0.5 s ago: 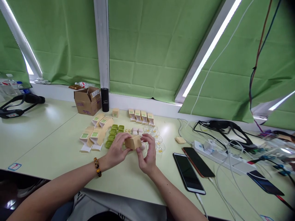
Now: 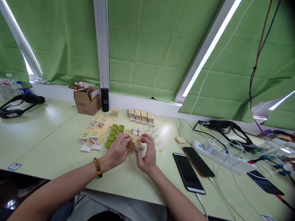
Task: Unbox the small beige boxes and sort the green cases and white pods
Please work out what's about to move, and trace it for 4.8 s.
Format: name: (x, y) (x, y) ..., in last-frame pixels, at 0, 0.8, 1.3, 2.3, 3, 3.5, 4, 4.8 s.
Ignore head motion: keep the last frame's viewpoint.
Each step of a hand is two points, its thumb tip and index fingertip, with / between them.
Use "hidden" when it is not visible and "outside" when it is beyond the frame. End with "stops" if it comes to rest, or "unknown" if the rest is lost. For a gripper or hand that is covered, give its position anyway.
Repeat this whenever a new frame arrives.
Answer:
small beige cardboard box: (134, 143) (135, 141) (133, 138) (130, 139) (124, 130) (121, 128) (129, 135) (137, 135)
green case with clear shell: hidden hidden hidden hidden (139, 142) (129, 157) stops
left hand: (129, 147)/(132, 141) (127, 146)/(132, 141) (126, 145)/(133, 133) (125, 145)/(138, 138) (119, 136)/(123, 125) (119, 132)/(116, 122) (121, 132)/(124, 129) (130, 145)/(131, 134)
right hand: (138, 147)/(140, 139) (153, 139)/(154, 134) (146, 147)/(140, 140) (138, 142)/(138, 144) (147, 139)/(147, 141) (133, 152)/(131, 153) (137, 144)/(136, 138) (139, 140)/(138, 136)

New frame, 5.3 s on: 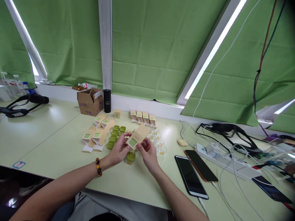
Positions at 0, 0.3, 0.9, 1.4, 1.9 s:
small beige cardboard box: (137, 138) (138, 137) (139, 137) (139, 140) (137, 145)
left hand: (132, 144)/(132, 136) (132, 150)/(132, 136) (133, 145)/(136, 138) (134, 147)/(135, 140) (128, 140)/(126, 131)
right hand: (138, 143)/(139, 138) (139, 142)/(139, 140) (141, 141)/(141, 139) (142, 141)/(139, 140) (146, 146)/(143, 141)

